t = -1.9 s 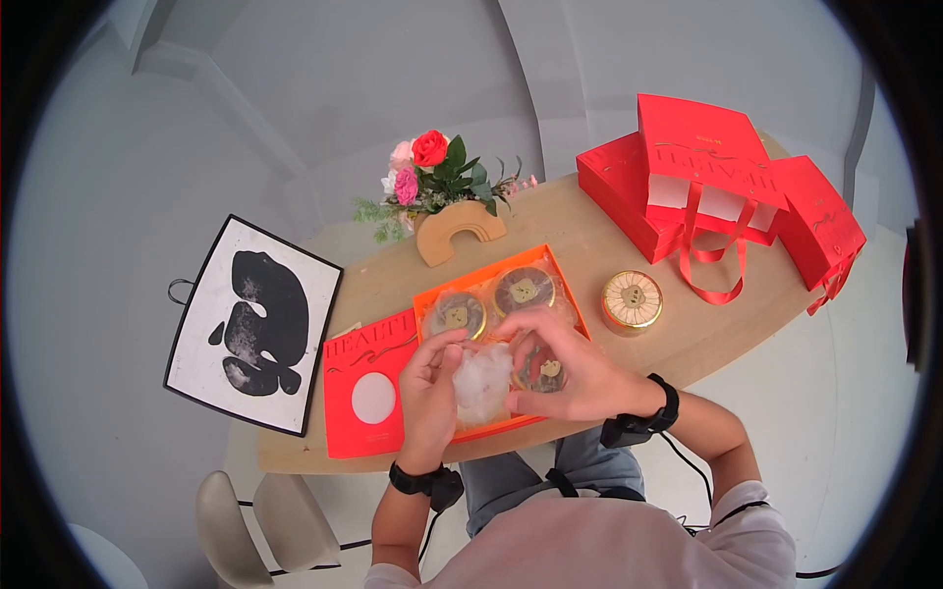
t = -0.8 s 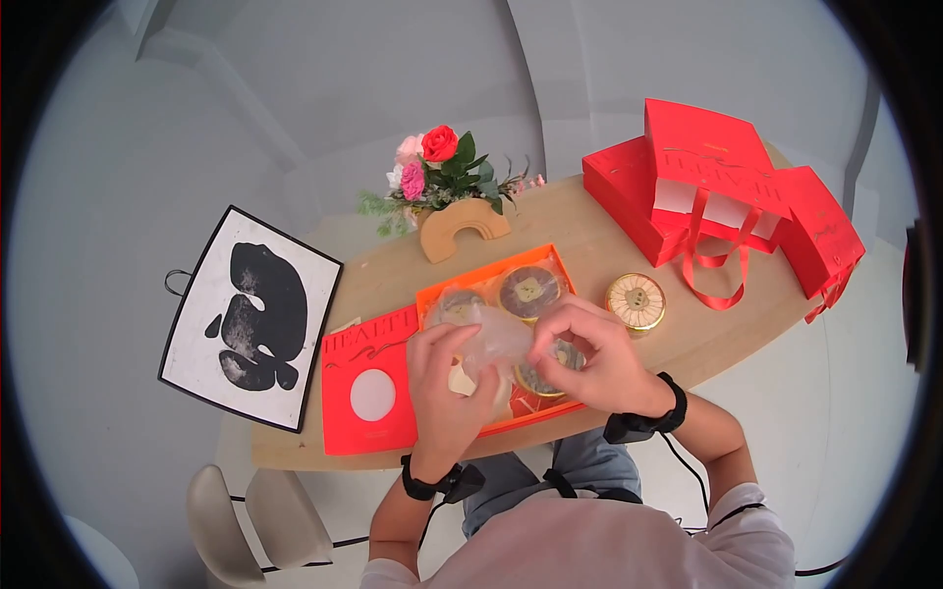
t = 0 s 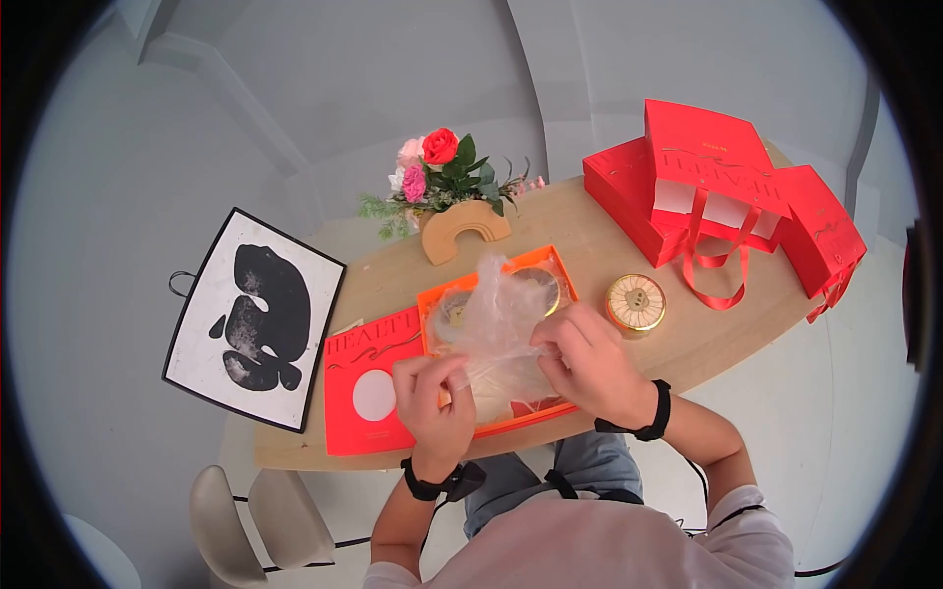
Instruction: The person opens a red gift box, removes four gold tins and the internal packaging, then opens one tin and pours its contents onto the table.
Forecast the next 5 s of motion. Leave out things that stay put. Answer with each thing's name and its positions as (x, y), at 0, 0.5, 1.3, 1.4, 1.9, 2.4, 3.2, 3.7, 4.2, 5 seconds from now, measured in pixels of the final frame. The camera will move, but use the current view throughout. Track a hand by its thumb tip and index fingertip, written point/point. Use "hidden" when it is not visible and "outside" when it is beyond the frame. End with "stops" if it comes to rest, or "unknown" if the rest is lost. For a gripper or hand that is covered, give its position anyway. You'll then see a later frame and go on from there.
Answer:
clear plastic bag: (498, 327) (481, 349) (498, 342) (501, 340) (516, 346) (488, 333) (496, 307) (497, 302) (513, 296) (487, 348)
gold tin of pale slices: (635, 305) (635, 305) (635, 305) (635, 305) (635, 305) (633, 304) (555, 349) (540, 350) (556, 319) (539, 365)
left hand: (457, 369)/(454, 350) (478, 376)/(462, 350) (450, 373)/(452, 345) (443, 373)/(444, 343) (459, 364)/(453, 352) (451, 351)/(426, 337) (467, 328)/(449, 323) (494, 346)/(472, 338) (519, 382)/(520, 376) (499, 387)/(490, 329)
right hand: (547, 353)/(540, 338) (531, 386)/(517, 379) (567, 347)/(553, 337) (572, 337)/(560, 320) (569, 337)/(561, 299) (641, 343)/(637, 277) (564, 398)/(564, 307) (544, 398)/(539, 303) (542, 369)/(575, 277) (544, 412)/(533, 335)

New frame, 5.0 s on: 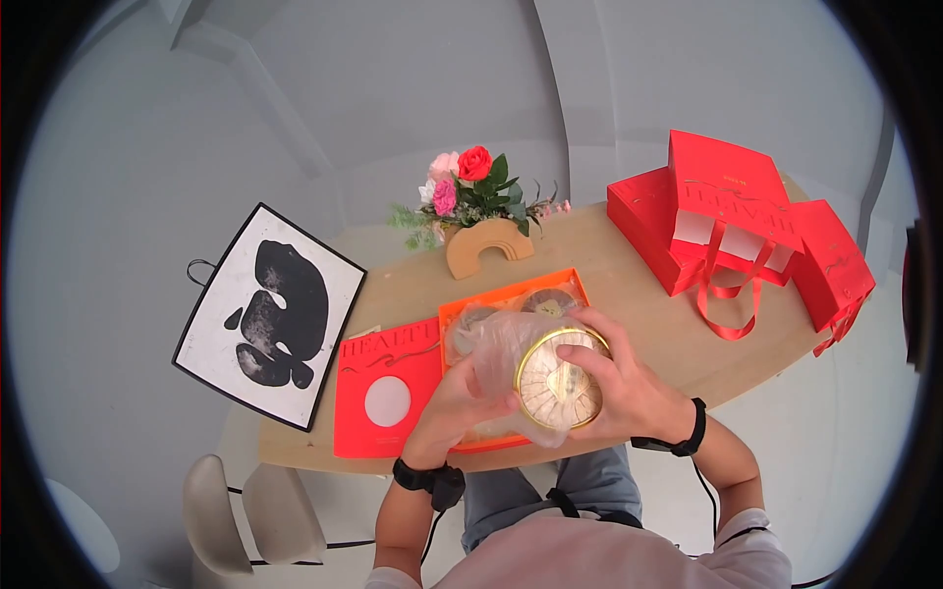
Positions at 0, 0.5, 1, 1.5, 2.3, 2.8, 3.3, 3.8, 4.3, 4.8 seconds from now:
clear plastic bag: (511, 361) (518, 384) (523, 408) (495, 392) (492, 386) (481, 375) (476, 387) (474, 390) (465, 384) (445, 366)
gold tin of pale slices: (561, 380) (544, 394) (552, 419) (513, 407) (499, 396) (486, 379) (484, 393) (476, 394) (453, 387) (430, 381)
left hand: (521, 399)/(514, 344) (505, 390)/(515, 354) (496, 405)/(524, 390) (492, 423)/(506, 384) (470, 395)/(485, 371) (481, 400)/(498, 380) (482, 414)/(482, 373) (460, 401)/(472, 375) (430, 393)/(454, 373) (419, 392)/(421, 366)
right hand: (560, 426)/(559, 350) (562, 422)/(556, 332) (557, 351)/(542, 341) (546, 347)/(546, 342) (539, 356)/(541, 344) (524, 372)/(520, 342) (503, 380)/(504, 339) (518, 360)/(522, 354) (522, 401)/(533, 393) (535, 368)/(539, 341)

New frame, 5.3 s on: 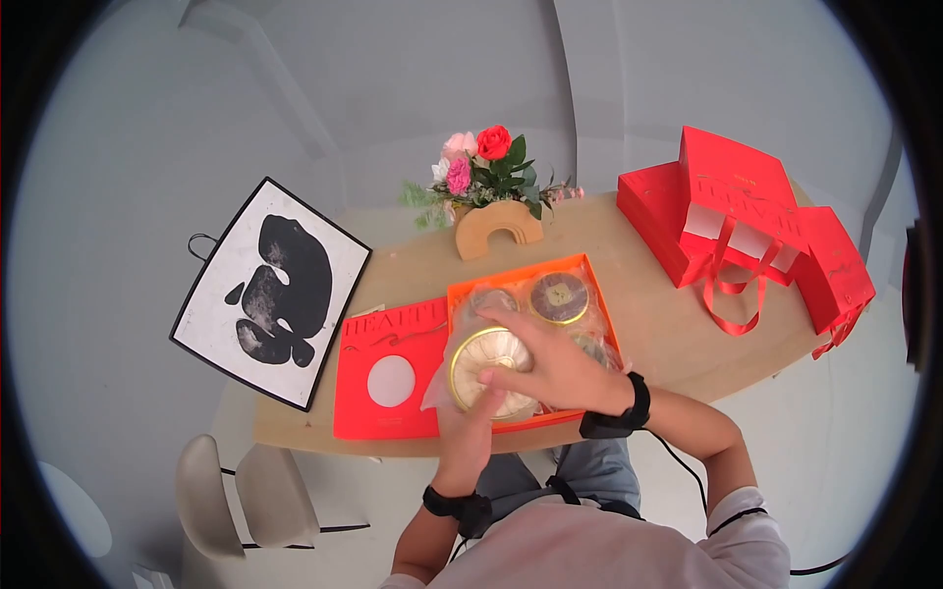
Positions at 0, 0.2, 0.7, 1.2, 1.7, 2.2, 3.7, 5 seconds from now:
clear plastic bag: (483, 365) (478, 367) (486, 364) (496, 379) (501, 379) (507, 380) (483, 369) (483, 369)
gold tin of pale slices: (491, 370) (484, 367) (488, 369) (496, 380) (501, 380) (507, 380) (483, 368) (483, 368)
left hand: (496, 383)/(481, 354) (480, 374)/(471, 344) (470, 372)/(445, 346) (508, 404)/(478, 345) (511, 406)/(487, 348) (513, 405)/(491, 350) (449, 385)/(451, 367) (440, 383)/(445, 364)
right hand: (488, 380)/(485, 307) (489, 373)/(499, 340) (489, 367)/(501, 342) (489, 378)/(509, 363) (501, 371)/(505, 349) (512, 364)/(513, 345) (604, 328)/(599, 308) (602, 317)/(589, 309)

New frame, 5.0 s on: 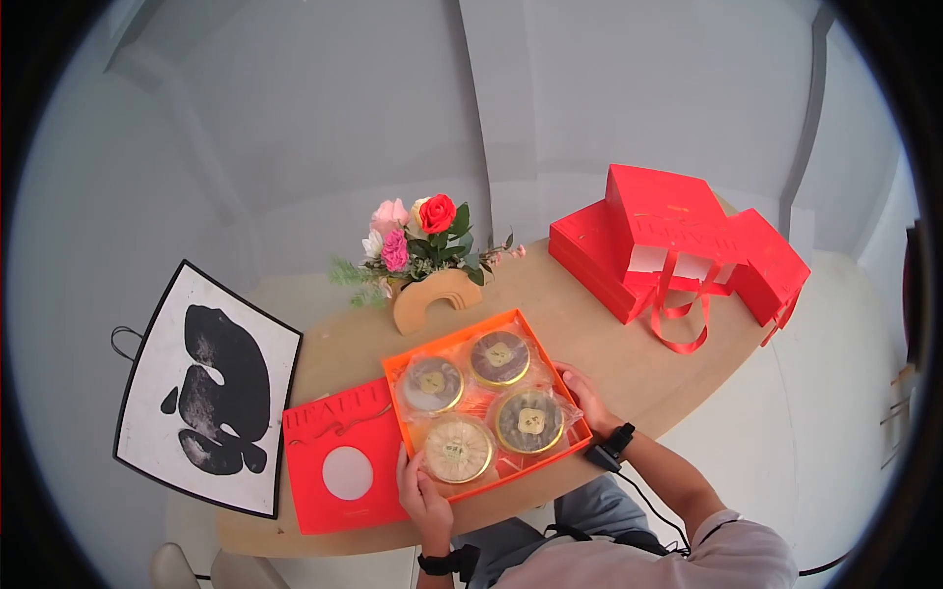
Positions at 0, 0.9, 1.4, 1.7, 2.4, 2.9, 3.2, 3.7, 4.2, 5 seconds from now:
white round disc: (348, 473) (348, 473) (348, 473) (348, 473) (348, 473) (348, 473) (348, 473) (348, 473) (353, 470) (333, 418)
left hand: (420, 475)/(420, 454) (417, 472)/(411, 453) (423, 475)/(402, 450) (431, 482)/(404, 451) (429, 482)/(410, 448) (428, 487)/(411, 451) (427, 487)/(411, 453) (425, 485)/(402, 451) (373, 477)/(330, 452) (345, 426)/(313, 404)

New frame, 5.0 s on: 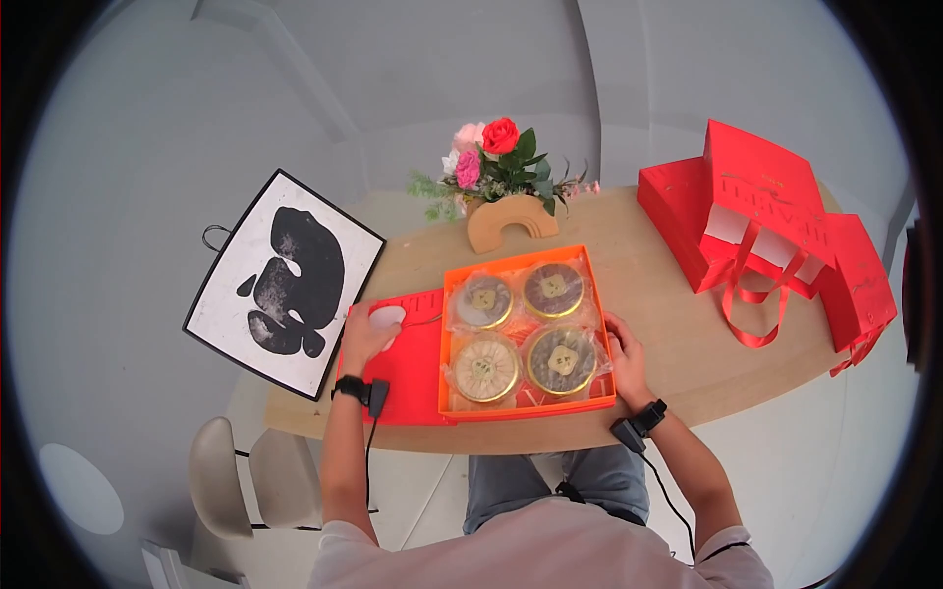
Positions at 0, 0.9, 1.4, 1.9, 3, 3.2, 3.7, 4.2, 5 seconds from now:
red gift box lid: (392, 358) (392, 358) (392, 358) (388, 360) (365, 358) (341, 353) (421, 343) (520, 338) (524, 328)
white round disc: (387, 317) (406, 282) stops
left hand: (395, 326)/(373, 301) (364, 331)/(346, 326) (343, 391)/(340, 401) (332, 391)/(332, 401) (308, 382)/(306, 377) (291, 398)/(286, 385) (315, 418)/(320, 389) (422, 395)/(434, 380) (443, 371)/(448, 364)

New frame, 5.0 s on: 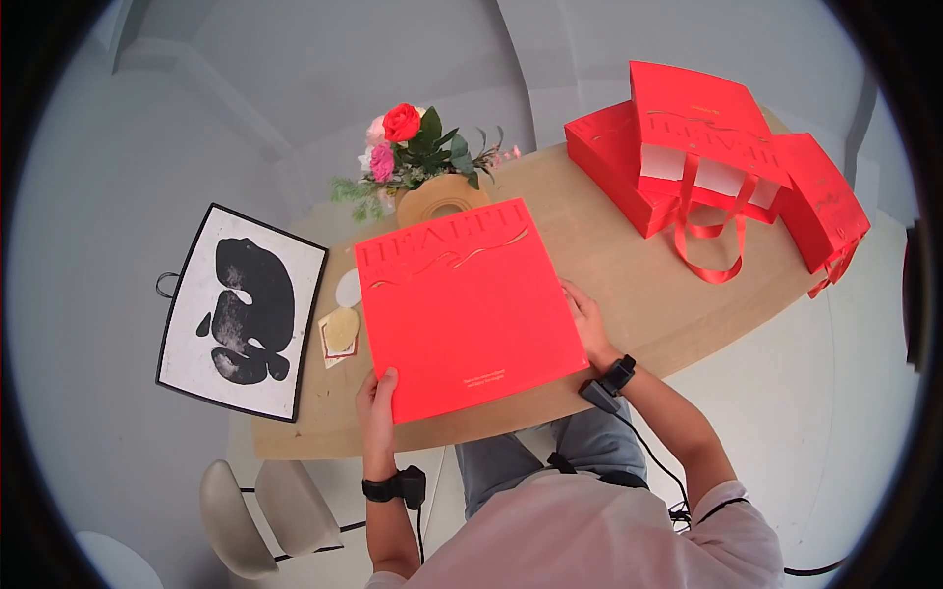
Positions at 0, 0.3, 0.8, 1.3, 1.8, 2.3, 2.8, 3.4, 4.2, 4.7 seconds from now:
left hand: (390, 369)/(397, 360) (380, 375)/(396, 360) (382, 377)/(402, 360) (383, 376)/(404, 359) (388, 379)/(407, 363) (384, 378)/(402, 364) (389, 378)/(409, 364) (376, 365)/(400, 352) (384, 351)/(405, 338) (386, 350)/(404, 336)
right hand: (562, 290)/(549, 280) (563, 291)/(546, 280) (563, 290)/(543, 278) (560, 290)/(542, 274) (559, 290)/(542, 270) (559, 288)/(541, 270) (559, 290)/(543, 269) (554, 280)/(545, 265) (549, 278)/(533, 271) (549, 278)/(535, 272)

